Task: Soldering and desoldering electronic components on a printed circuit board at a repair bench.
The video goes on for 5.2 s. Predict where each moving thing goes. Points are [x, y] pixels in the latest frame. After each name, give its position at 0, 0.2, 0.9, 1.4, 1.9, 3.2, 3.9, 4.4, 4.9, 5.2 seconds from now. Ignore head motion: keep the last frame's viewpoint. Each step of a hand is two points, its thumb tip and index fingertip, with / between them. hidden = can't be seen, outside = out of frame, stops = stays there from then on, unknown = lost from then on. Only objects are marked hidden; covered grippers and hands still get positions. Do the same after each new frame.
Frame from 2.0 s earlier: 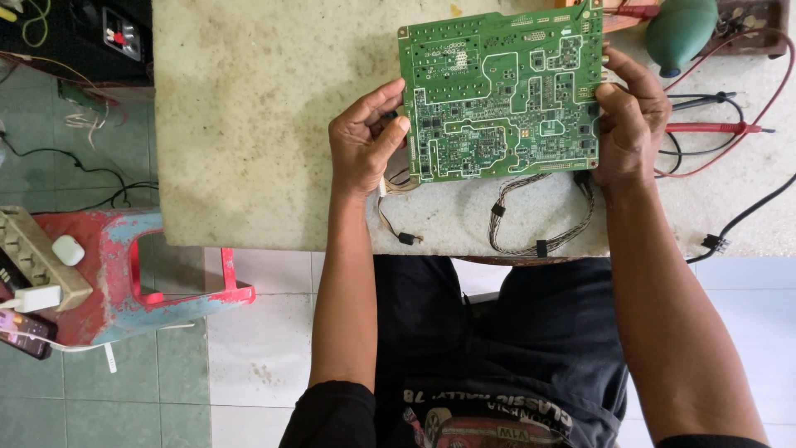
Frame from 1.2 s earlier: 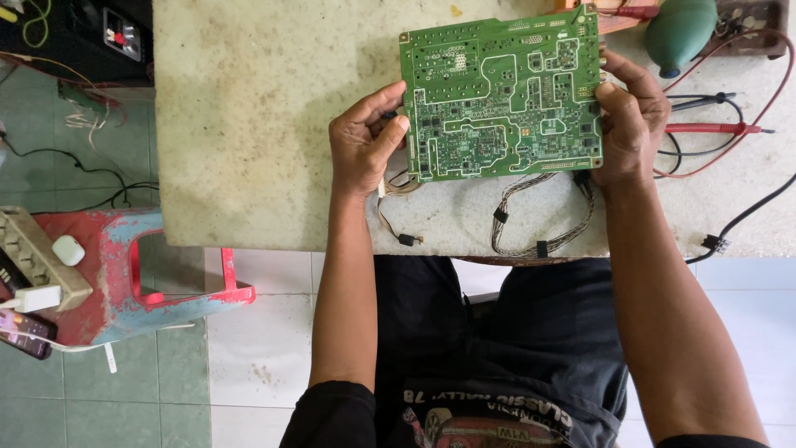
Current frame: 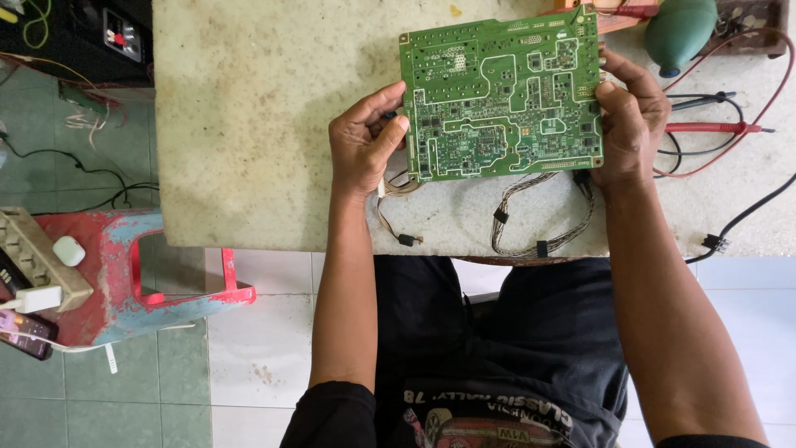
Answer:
green printed circuit board: [501, 96] [502, 96] [502, 96] [501, 96] [501, 97] [490, 115] stops
teal soldering iron: hidden hidden hidden hidden hidden outside [688, 126] [578, 163] [569, 171] [564, 174]
black desoldering pump: hidden hidden hidden hidden hidden outside [296, 127] [294, 117] [298, 116] [330, 54]
left hand: [406, 120]/[398, 88] [406, 120]/[398, 89] [406, 120]/[398, 89] [406, 120]/[398, 88] [406, 120]/[398, 89] outside [325, 140]/[342, 135] [294, 101]/[331, 118] [296, 99]/[330, 133] [378, 39]/[362, 50]
right hand: [605, 92]/[600, 59] [606, 90]/[599, 61] [605, 91]/[599, 60] [605, 91]/[598, 60] [607, 92]/[600, 62] [720, 75]/[786, 74] [662, 169]/[700, 120] [570, 158]/[573, 139] [561, 161]/[562, 152] [557, 163]/[557, 153]

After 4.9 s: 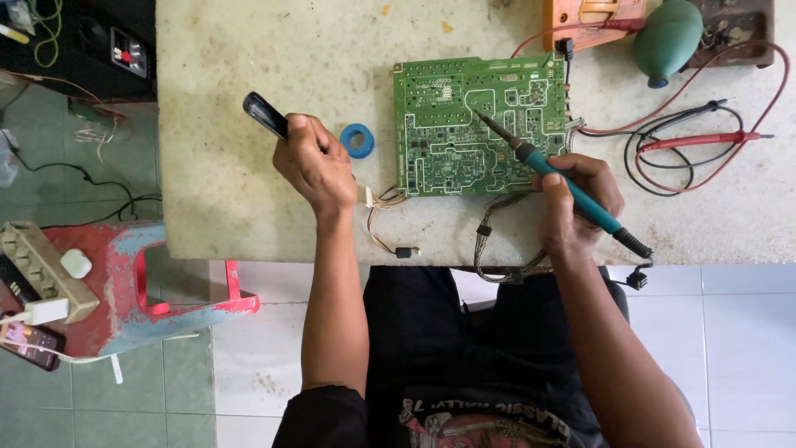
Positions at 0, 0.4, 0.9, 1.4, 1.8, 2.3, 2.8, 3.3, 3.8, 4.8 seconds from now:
teal soldering iron: [558, 182] [554, 184] [553, 182] [561, 178] [551, 181] [541, 180] [543, 182] [547, 181] [535, 181] [531, 185]
black desoldering pump: [294, 133] [321, 76] [424, 68] [419, 198] [416, 298] [387, 254] [416, 80] [423, 80] [400, 244] [392, 89]
left hand: [290, 117]/[324, 148] [366, 62]/[351, 71] [447, 45]/[441, 82] unknown
right hand: [551, 172]/[553, 162] [546, 174]/[547, 164] [545, 172]/[545, 163] [558, 172]/[558, 161] [542, 173]/[542, 161] [531, 172]/[532, 159] [533, 172]/[534, 164] [539, 172]/[540, 163] [525, 172]/[525, 162] [516, 180]/[517, 170]

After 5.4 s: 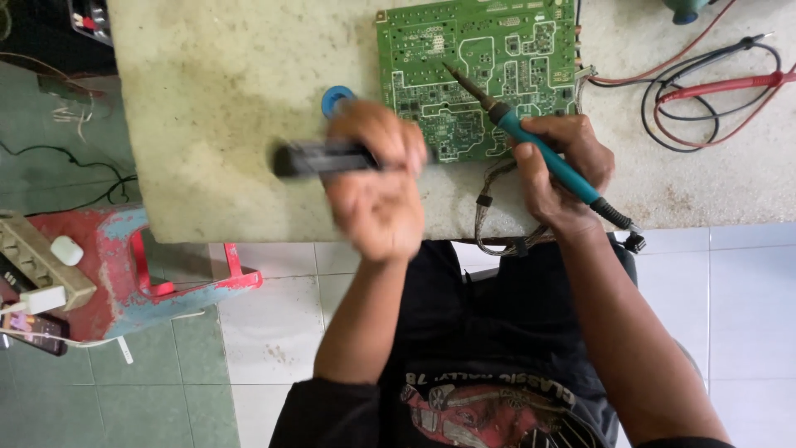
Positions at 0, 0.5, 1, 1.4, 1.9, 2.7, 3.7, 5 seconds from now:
teal soldering iron: [537, 147] [529, 150] [530, 151] [534, 151] [522, 150] [522, 150] [508, 151] [505, 149]
black desoldering pump: [348, 158] [357, 195] [365, 38] [376, 40] [386, 215] [352, 46] [359, 193] [311, 209]
left hand: [345, 182]/[389, 173] [354, 192]/[380, 194] [401, 22]/[387, 20] [406, 24]/[396, 17] [348, 234]/[420, 224] [387, 28]/[372, 28] [351, 182]/[388, 196] [235, 262]/[354, 217]
right hand: [524, 143]/[526, 130] [508, 143]/[507, 126] [513, 147]/[514, 133] [517, 145]/[520, 130] [502, 145]/[504, 125] [504, 146]/[506, 129] [490, 150]/[490, 127] [486, 153]/[491, 134]

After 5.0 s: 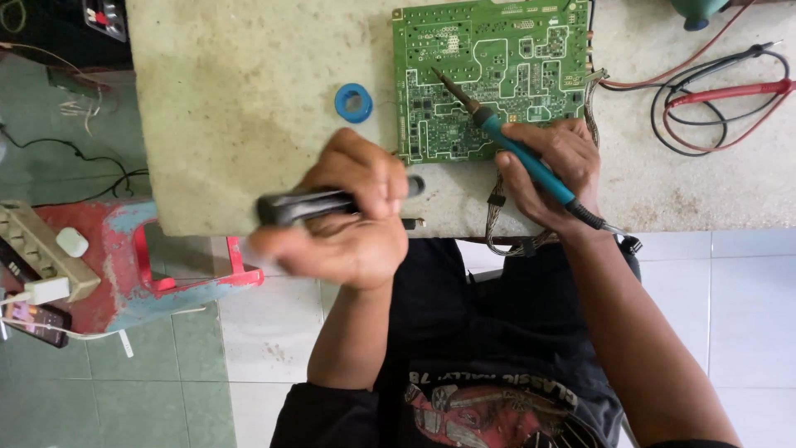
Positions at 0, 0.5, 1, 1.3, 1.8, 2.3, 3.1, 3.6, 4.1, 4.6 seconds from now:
teal soldering iron: [520, 151] [517, 152] [518, 153] [517, 152] [527, 139] [538, 160] [609, 135] [583, 149] [572, 145] [572, 150]
black desoldering pump: [338, 200] [316, 110] [311, 82] [344, 41] [209, 147] [335, 197] [356, 121] [384, 113] [440, 13] [476, 6]
left hand: [266, 249]/[378, 210] [267, 154]/[348, 101] [311, 68]/[285, 41] [381, 16]/[329, 17] [239, 127]/[217, 109] [280, 215]/[375, 208] [369, 116]/[316, 62] [422, 92]/[392, 50] outside outside
right hand: [500, 155]/[506, 135] [496, 155]/[502, 135] [496, 156]/[503, 136] [497, 156]/[503, 136] [514, 153]/[523, 130] [523, 157]/[527, 146] [615, 142]/[614, 119] [576, 142]/[578, 124] [554, 141]/[560, 120] [555, 143]/[560, 122]

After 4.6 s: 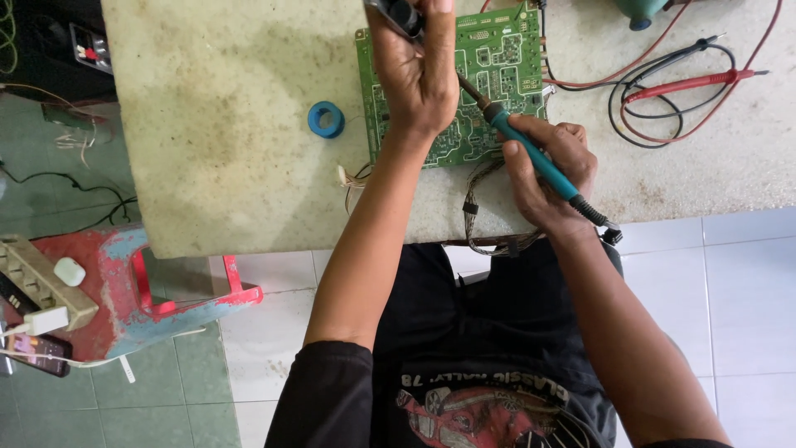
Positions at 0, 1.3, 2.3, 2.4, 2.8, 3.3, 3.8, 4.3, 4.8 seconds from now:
green printed circuit board: [465, 86] [465, 86] [465, 86] [465, 86] [458, 74] [482, 40] stops
teal soldering iron: [529, 148] outside outside stops
black desoldering pump: [408, 21] [243, 128] [307, 36] stops
left hand: [439, 5]/outside [268, 133]/[222, 88] [374, 94]/[348, 66] [383, 97]/[351, 71] [381, 95]/[351, 61] [403, 60]/[377, 36] [402, 67]/[376, 49] [404, 67]/[375, 47] [411, 66]/[378, 46]
right hand: [512, 143]/[515, 122] outside outside [610, 37]/[611, 24] [544, 77]/[564, 43] [546, 51]/[581, 5] [537, 57]/[558, 16] stops

